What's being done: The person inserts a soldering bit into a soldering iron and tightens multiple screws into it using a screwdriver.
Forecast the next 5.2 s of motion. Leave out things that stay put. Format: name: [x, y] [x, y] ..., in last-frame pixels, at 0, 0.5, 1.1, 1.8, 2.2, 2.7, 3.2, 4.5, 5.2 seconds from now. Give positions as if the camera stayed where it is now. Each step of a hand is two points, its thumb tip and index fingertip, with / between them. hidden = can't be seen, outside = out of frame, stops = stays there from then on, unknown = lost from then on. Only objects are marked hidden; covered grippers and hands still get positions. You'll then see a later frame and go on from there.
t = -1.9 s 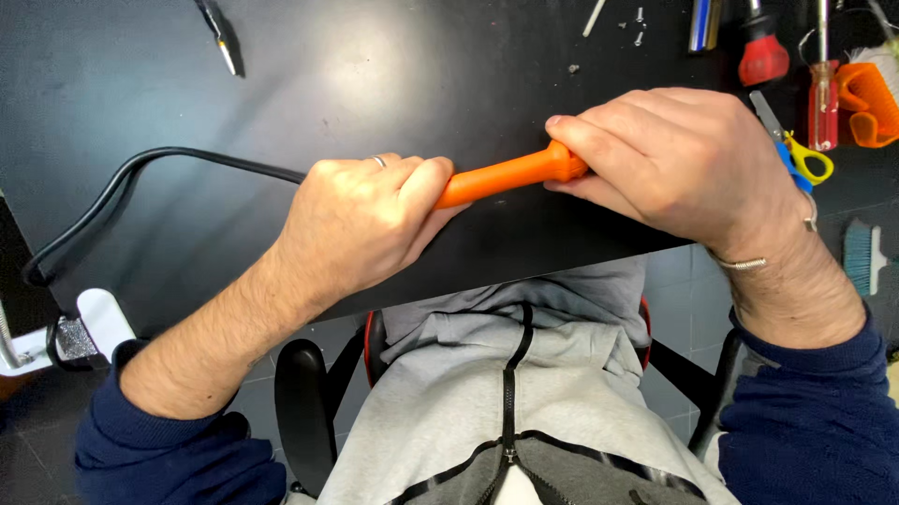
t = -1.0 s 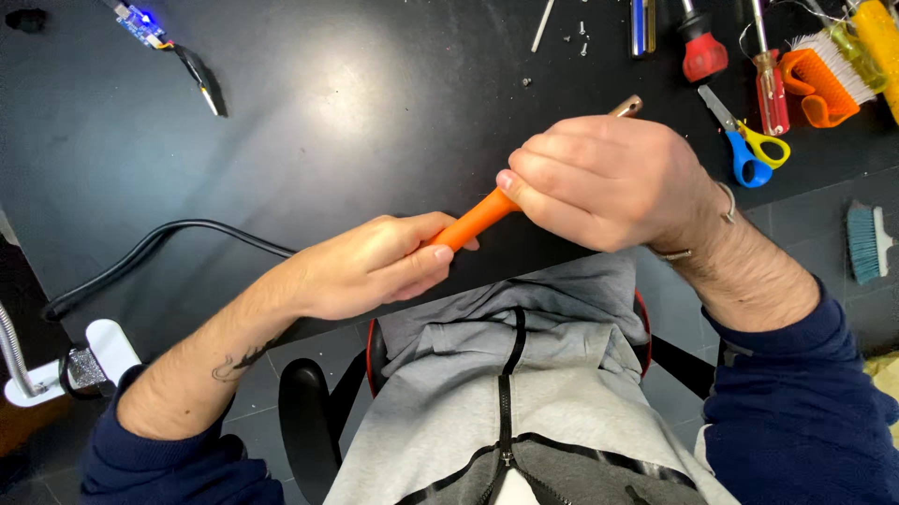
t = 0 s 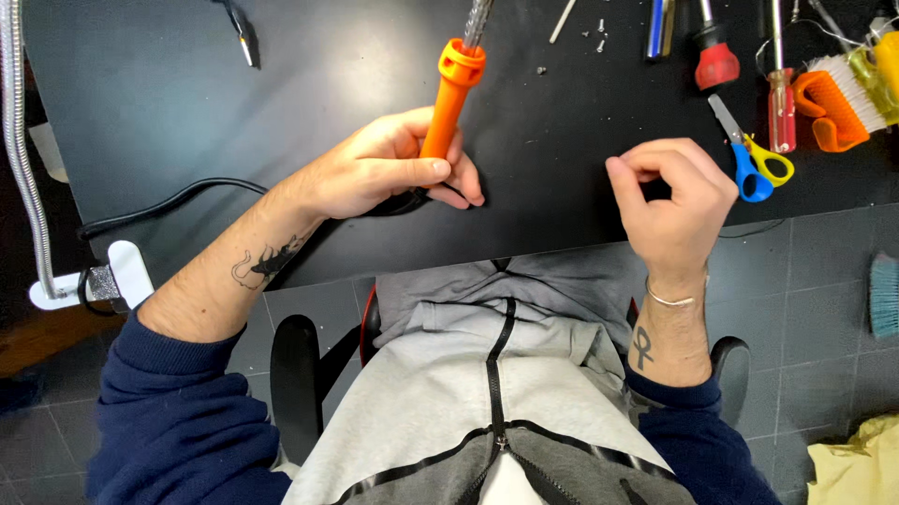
orange soldering iron: [457, 79] [467, 28] [457, 10] outside outside [404, 4] [413, 9] [415, 16] [423, 19]
small silver screw: [600, 46] [600, 46] [600, 46] [497, 91] [422, 124] [419, 120] [427, 121] hidden hidden
left hand: [449, 173]/[446, 173] [444, 84]/[469, 109] [448, 85]/[470, 85] [410, 65]/[441, 64] [403, 77]/[436, 60] [402, 76]/[436, 64] [406, 79]/[441, 70] [411, 85]/[442, 76] [421, 86]/[452, 76]
right hand: [625, 148]/[630, 175] [618, 101]/[611, 94] [615, 80]/[619, 65] [599, 46]/[598, 51] [425, 120]/[425, 120] [417, 117]/[420, 123] [423, 111]/[431, 122] [426, 117]/[434, 125] [430, 115]/[441, 136]

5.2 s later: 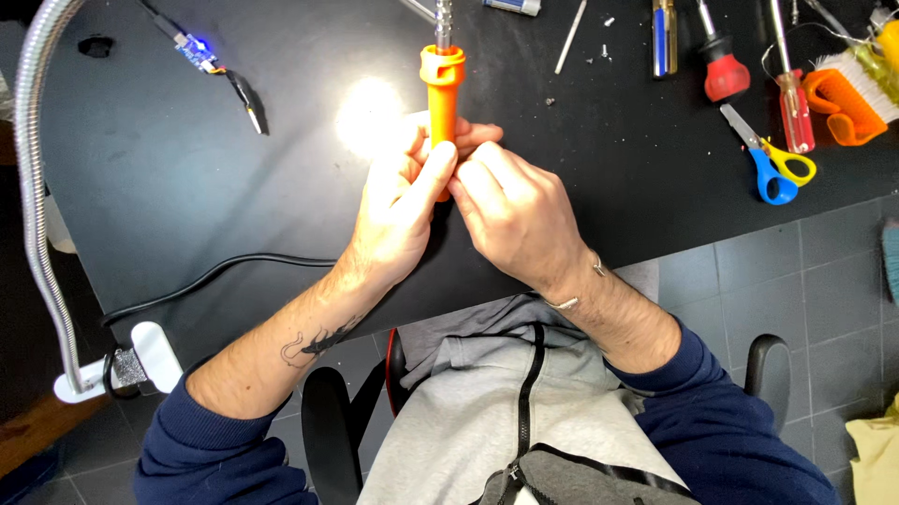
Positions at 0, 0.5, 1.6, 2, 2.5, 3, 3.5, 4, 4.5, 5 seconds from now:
orange soldering iron: [442, 83] [443, 81] [438, 80] [445, 84] [453, 88] [450, 87] [444, 81] [428, 68] [421, 78] [425, 86]
stubby red and black screwdriver: [721, 60] [721, 60] [721, 60] [721, 60] [721, 60] [721, 60] [721, 60] [722, 49] [611, 170] [504, 223]
left hand: [448, 149]/[474, 131] [450, 145]/[474, 128] [442, 143]/[466, 131] [448, 148]/[471, 133] [452, 151]/[478, 132] [452, 149]/[481, 127] [452, 146]/[478, 128] [444, 136]/[455, 113] [445, 135]/[471, 103] [448, 144]/[455, 132]
right hand: [454, 171]/[465, 188] [456, 177]/[468, 195] [457, 178]/[455, 181] [454, 180]/[459, 181] [456, 178]/[463, 193] [449, 181]/[470, 197] [497, 168]/[514, 184] [701, 66]/[729, 37] [624, 159]/[636, 128] [492, 227]/[503, 193]

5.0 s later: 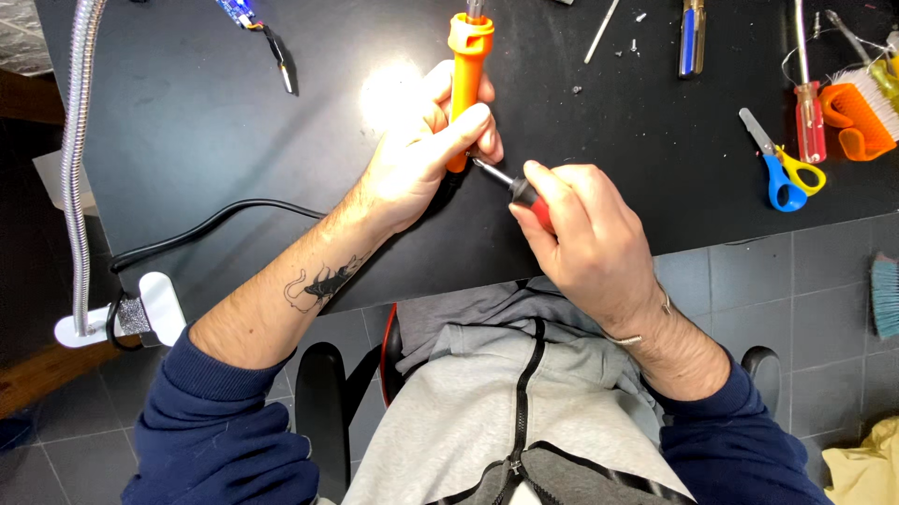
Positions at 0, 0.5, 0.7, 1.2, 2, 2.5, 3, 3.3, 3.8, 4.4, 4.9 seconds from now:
orange soldering iron: [469, 53] [472, 56] [481, 69] [492, 80] [493, 86] [499, 86] [505, 88] [507, 89] [502, 95] [497, 95] [506, 97]
left hand: [486, 112]/[491, 104] [490, 115]/[493, 110] [495, 124]/[498, 119] [503, 133]/[501, 133] [505, 138]/[501, 141] [510, 136]/[511, 136] [513, 140]/[513, 142] [514, 142]/[515, 140] [510, 148]/[516, 139] [510, 146]/[513, 143] [520, 144]/[517, 154]
right hand: [518, 201]/[532, 168] [516, 202]/[528, 166] [514, 198]/[527, 173] [506, 206]/[527, 195] [505, 209]/[526, 213] [497, 215]/[531, 184] [498, 224]/[538, 198] [506, 207]/[537, 209] [515, 207]/[526, 195] [512, 214]/[535, 193] [509, 210]/[545, 199]

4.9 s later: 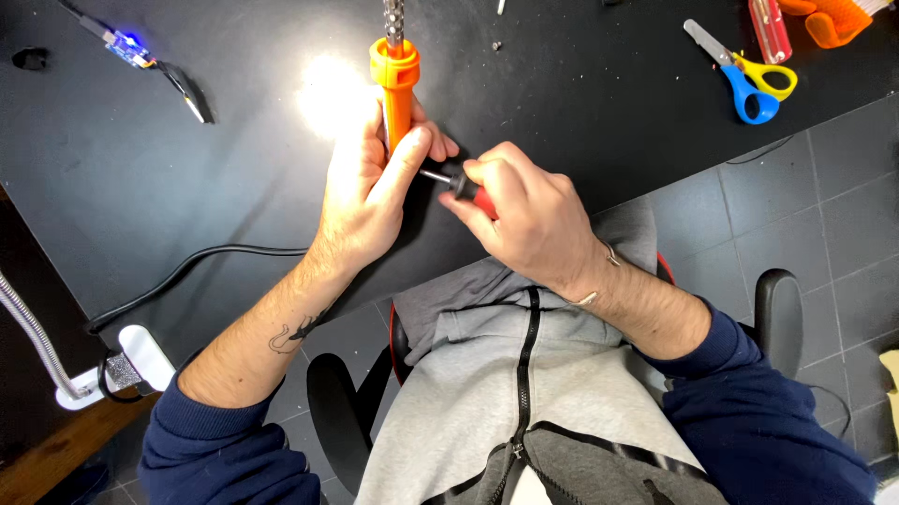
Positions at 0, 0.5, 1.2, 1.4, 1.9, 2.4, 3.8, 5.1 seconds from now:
orange soldering iron: [396, 80] [397, 81] [406, 83] [399, 83] [413, 90] [417, 96] [390, 69] [389, 70]
stubby red and black screwdriver: [472, 189] [468, 194] [453, 197] [468, 194] [474, 207] [467, 216] [603, 46] outside
left hand: [424, 126]/[428, 137] [422, 129]/[433, 145] [423, 132]/[434, 131] [415, 126]/[429, 133] [410, 124]/[430, 150] [411, 131]/[441, 150] [386, 105]/[425, 102] [387, 97]/[425, 102]
right hand: [447, 194]/[478, 175] [448, 196]/[465, 179] [443, 199]/[439, 178] [445, 194]/[420, 176] [448, 205]/[419, 188] [436, 225]/[422, 188] [570, 71]/[564, 53] outside

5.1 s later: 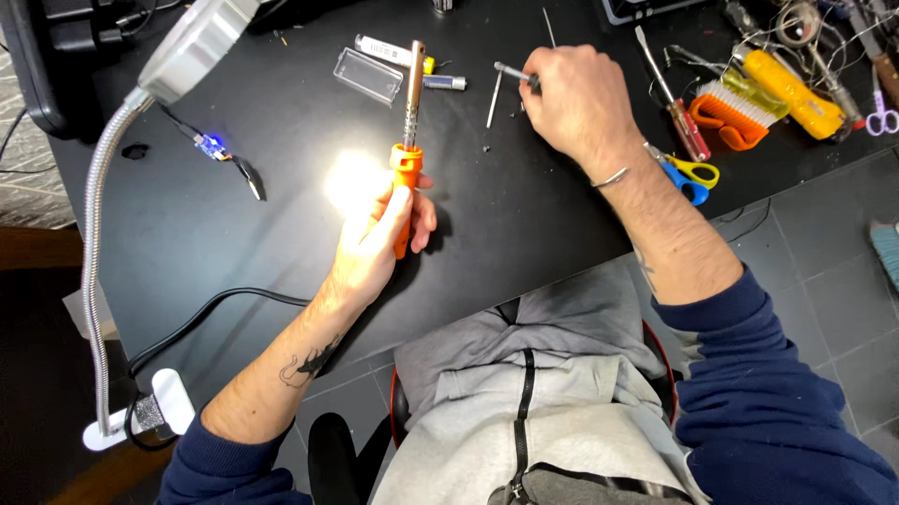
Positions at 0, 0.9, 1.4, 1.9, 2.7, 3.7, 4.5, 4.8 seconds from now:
orange soldering iron: [406, 170] [405, 168] [420, 183] [436, 195] stops
stubby red and black screwdriver: [534, 81] [521, 67] [517, 173] [481, 192] [509, 201] [482, 213] [488, 220] [490, 222]
left hand: [404, 187]/[431, 191] [403, 185]/[432, 187] [416, 196]/[428, 160] [434, 217]/[447, 180] [428, 212]/[440, 178] [425, 209]/[433, 174] [428, 214]/[438, 179] [430, 215]/[440, 181]
right hand: [528, 85]/[534, 81] [540, 77]/[542, 80] [478, 175]/[482, 177] [437, 188]/[441, 185] [485, 210]/[486, 187] [466, 206]/[461, 196] [464, 212]/[466, 197] [464, 214]/[469, 199]

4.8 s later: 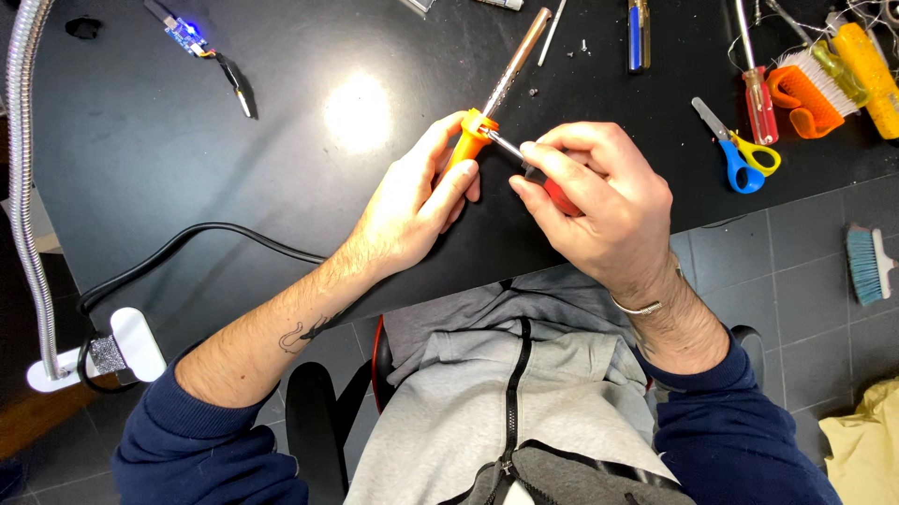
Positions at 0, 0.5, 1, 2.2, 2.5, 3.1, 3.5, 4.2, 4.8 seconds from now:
orange soldering iron: [472, 136] [474, 141] [473, 138] [486, 147] [479, 140] [479, 138] [488, 146] [490, 151] [494, 153]
stubby red and black screwdriver: [548, 182] [550, 185] [551, 180] [552, 195] [550, 188] [553, 184] [542, 197] [558, 206] [529, 178]
small silver screw: [486, 130] [492, 137] [491, 137] [503, 150] [497, 143] [497, 142] [505, 155] [508, 160] [512, 163]
left hand: [469, 163]/[483, 121] [471, 172]/[479, 120] [470, 171]/[477, 111] [477, 177]/[484, 103] [476, 172]/[481, 100] [471, 171]/[475, 99] [472, 176]/[482, 105] [476, 181]/[483, 111] [479, 185]/[489, 112]
right hand: [517, 168]/[528, 151] [522, 174]/[527, 150] [520, 175]/[556, 161] [549, 163]/[543, 195] [521, 183]/[553, 159] [521, 185]/[546, 163] [544, 186]/[539, 166] [522, 191]/[527, 175] [524, 198]/[530, 177]

